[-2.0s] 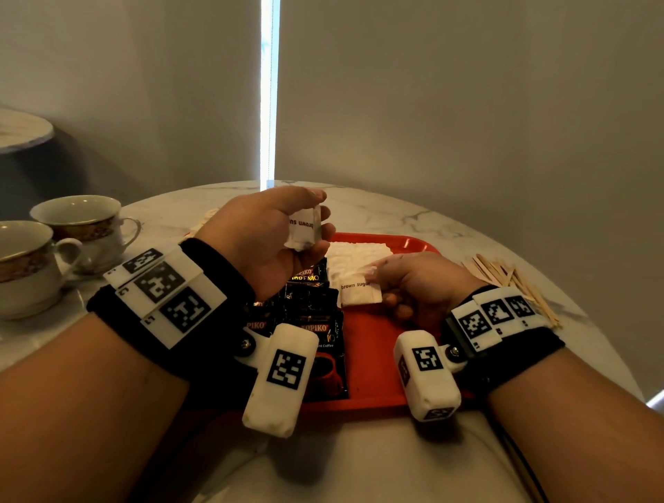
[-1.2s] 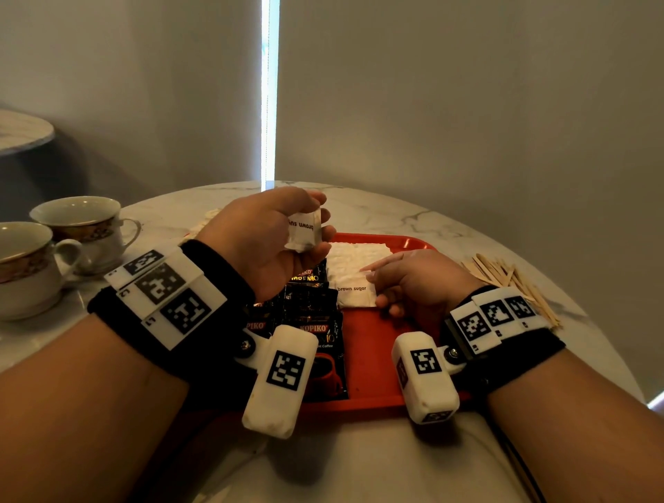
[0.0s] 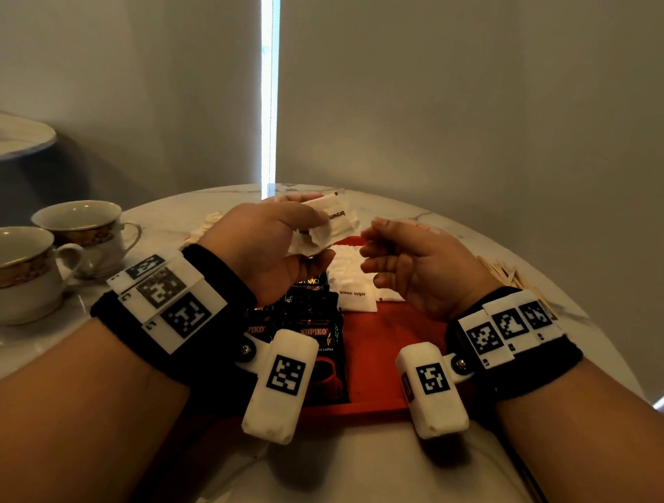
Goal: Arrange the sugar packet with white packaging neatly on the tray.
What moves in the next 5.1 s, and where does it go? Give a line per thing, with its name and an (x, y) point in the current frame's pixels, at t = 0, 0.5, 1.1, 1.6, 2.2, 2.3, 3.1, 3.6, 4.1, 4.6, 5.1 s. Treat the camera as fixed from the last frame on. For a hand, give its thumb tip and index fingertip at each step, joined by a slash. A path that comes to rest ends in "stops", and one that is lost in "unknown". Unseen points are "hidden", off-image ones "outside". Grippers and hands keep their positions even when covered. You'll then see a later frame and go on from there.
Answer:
white sugar packet: (332, 219) (347, 221) (384, 235) (365, 243) (358, 242) (361, 243) (399, 292) (399, 298) stops
white sugar packet: hidden hidden hidden hidden hidden hidden hidden hidden hidden (325, 234) (340, 223)
bunch of white sugar packets: (308, 238) (312, 247) (307, 240) (314, 251) (310, 251) (313, 251) (305, 242) (305, 243) (306, 240) (314, 247) (314, 253)
left hand: (326, 226)/(335, 206) (338, 218)/(338, 208) (328, 205)/(334, 204) (343, 219)/(343, 215) (340, 217)/(340, 217) (341, 217)/(341, 216) (334, 206)/(332, 208) (334, 208)/(333, 209) (314, 223)/(333, 207) (327, 233)/(341, 213) (349, 219)/(343, 217)
right hand: (372, 220)/(364, 236) (362, 235)/(359, 232) (382, 217)/(379, 213) (369, 218)/(353, 221) (368, 225)/(360, 222) (366, 228)/(363, 224) (401, 281)/(395, 281) (401, 285)/(396, 284) (410, 282)/(403, 277) (409, 246)/(408, 248) (357, 241)/(359, 241)

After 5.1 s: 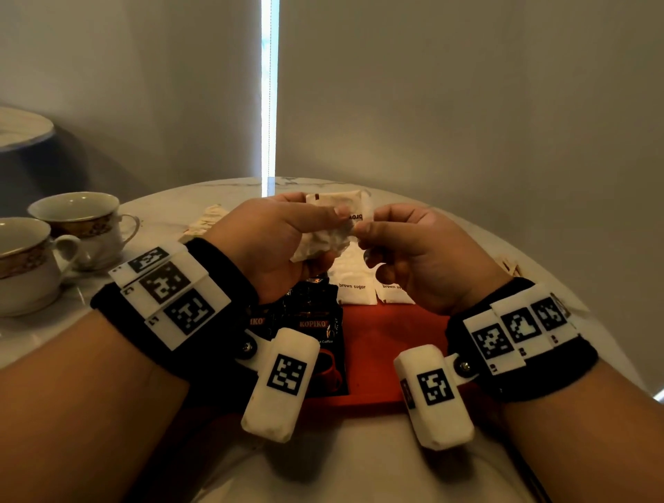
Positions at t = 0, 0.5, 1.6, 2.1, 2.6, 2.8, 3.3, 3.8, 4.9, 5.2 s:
white sugar packet: (340, 215) (365, 218) (356, 235) (351, 231) (363, 269) (362, 291) (358, 296) stops
bunch of white sugar packets: (313, 245) (313, 236) (311, 245) (305, 243) (302, 228) (303, 228) (304, 230) (304, 227) (311, 243) (312, 234)
left hand: (349, 210)/(343, 209) (317, 214)/(341, 199) (345, 208)/(344, 209) (340, 206)/(337, 205) (324, 193)/(326, 196) (324, 195)/(327, 197) (319, 202)/(331, 197) (307, 209)/(323, 198) (345, 210)/(342, 201) (323, 219)/(338, 199)
right hand: (357, 232)/(359, 232) (379, 218)/(379, 210) (366, 219)/(361, 217) (369, 219)/(365, 213) (373, 256)/(366, 256) (369, 279)/(361, 279) (367, 279)/(359, 278) (375, 245)/(369, 254) (356, 233)/(355, 226) (364, 226)/(363, 222)

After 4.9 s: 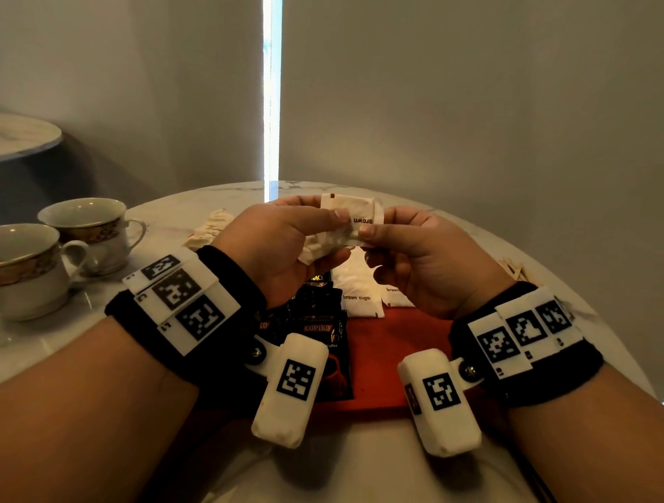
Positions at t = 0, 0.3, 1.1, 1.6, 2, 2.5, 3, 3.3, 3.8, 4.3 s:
white sugar packet: (353, 218) (362, 216) (388, 221) (373, 228) (364, 235) (358, 234) (414, 247) (409, 294) (406, 300) (404, 303)
bunch of white sugar packets: (315, 247) (316, 238) (324, 239) (325, 247) (319, 248) (314, 246) (315, 233) stops
left hand: (349, 214)/(345, 205) (327, 223)/(341, 203) (338, 219)/(350, 209) (351, 224)/(352, 218) (353, 212)/(352, 213) (344, 201)/(346, 211) (338, 200)/(339, 209) (337, 201)/(340, 209) (324, 207)/(341, 204) (315, 225)/(342, 209)
right hand: (360, 236)/(358, 229) (367, 229)/(366, 226) (388, 214)/(382, 204) (371, 219)/(361, 210) (372, 220)/(361, 216) (374, 219)/(371, 218) (422, 238)/(411, 233) (413, 283)/(404, 283) (412, 290)/(405, 286) (410, 285)/(413, 283)

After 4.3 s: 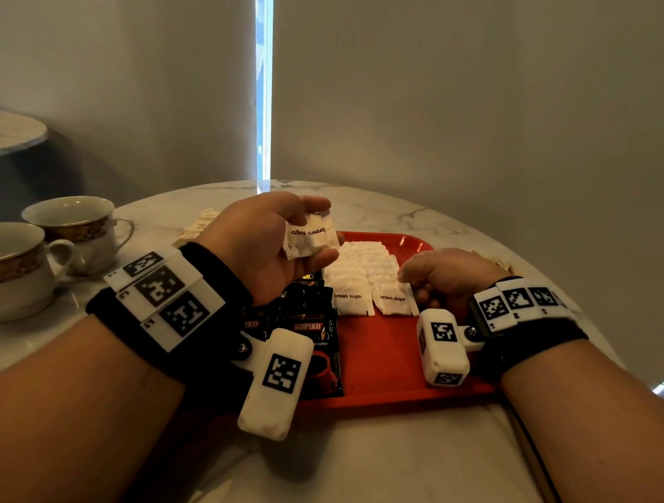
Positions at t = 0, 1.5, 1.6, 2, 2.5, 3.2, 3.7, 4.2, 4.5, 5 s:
white sugar packet: hidden (375, 236) (365, 238) (355, 232) (349, 242) (345, 238) (361, 278) (356, 308) stops
white sugar packet: hidden (307, 245) (309, 250) (310, 251) (304, 254) (302, 245) (292, 231) (294, 233) stops
left hand: (306, 223)/(333, 208) (339, 214)/(338, 217) (347, 221)/(348, 219) (338, 225)/(337, 212) (342, 220)/(342, 215) (330, 205)/(333, 216) (308, 194)/(315, 203) (304, 206)/(317, 197) (304, 209)/(319, 199) (299, 213)/(318, 200)
right hand: (400, 283)/(403, 282) (371, 218)/(363, 208) (362, 224)/(357, 207) (363, 218)/(362, 211) (356, 224)/(349, 221) (360, 220)/(355, 222) (372, 265)/(364, 263) (369, 292)/(359, 289) (367, 289)/(361, 288) (367, 272)/(361, 282)

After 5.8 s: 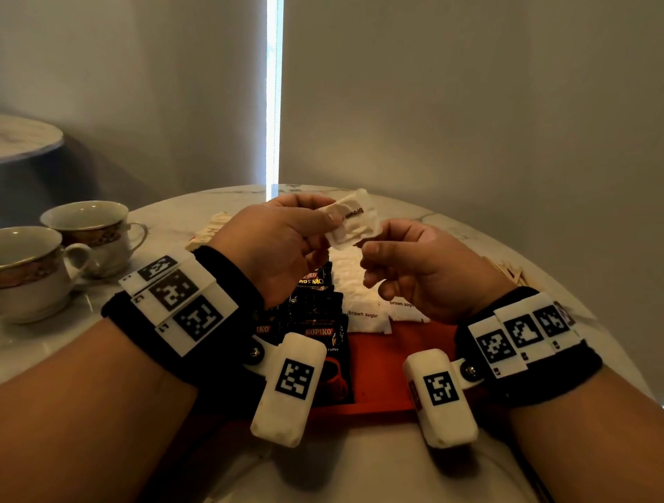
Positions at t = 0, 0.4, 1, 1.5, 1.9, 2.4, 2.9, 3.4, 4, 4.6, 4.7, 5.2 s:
white sugar packet: (352, 218) (365, 218) (373, 248) (368, 251) (357, 240) (364, 248) (416, 250) (412, 313) (412, 317) (407, 319) stops
left hand: (339, 219)/(335, 205) (346, 225)/(342, 213) (352, 228)/(345, 212) (357, 224)/(359, 222) (346, 209)/(346, 212) (350, 220)/(345, 218) (345, 218)/(339, 217) (342, 215)/(338, 216) stops
right hand: (362, 251)/(361, 247) (368, 242)/(359, 236) (375, 235)/(379, 230) (370, 229)/(360, 234) (388, 214)/(379, 226) (372, 230)/(365, 233) (419, 243)/(412, 238) (414, 304)/(409, 301) (413, 307)/(410, 303) (418, 279)/(419, 291) (415, 279)/(416, 294) (394, 281)/(392, 307)

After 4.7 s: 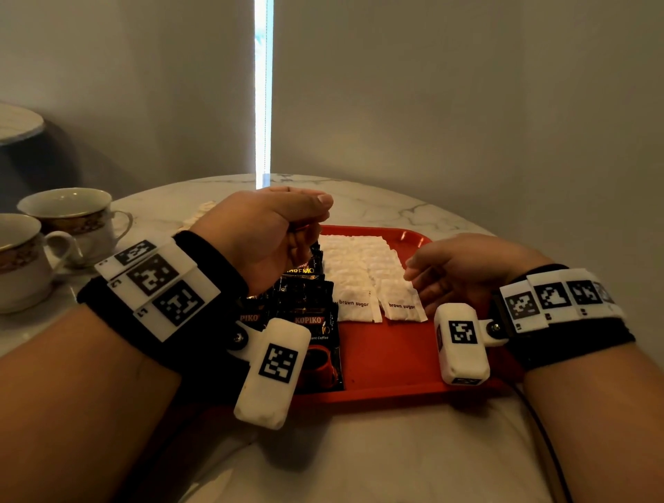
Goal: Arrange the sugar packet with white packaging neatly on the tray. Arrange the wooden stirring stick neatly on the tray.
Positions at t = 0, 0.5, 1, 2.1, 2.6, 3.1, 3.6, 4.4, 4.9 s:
left hand: (330, 202)/(328, 203) (331, 200)/(325, 202) (328, 196)/(322, 198) (303, 180)/(304, 183) (298, 180)/(298, 184) (298, 180)/(296, 184) (297, 177)/(294, 182) (304, 179)/(303, 182) (306, 177)/(304, 179)
right hand: (406, 267)/(407, 282) (385, 269)/(383, 295) (403, 219)/(402, 249) (366, 220)/(385, 246) (367, 213)/(381, 241) (353, 208)/(374, 231) (357, 211)/(376, 237) (374, 235)/(396, 257) (411, 294)/(416, 290)

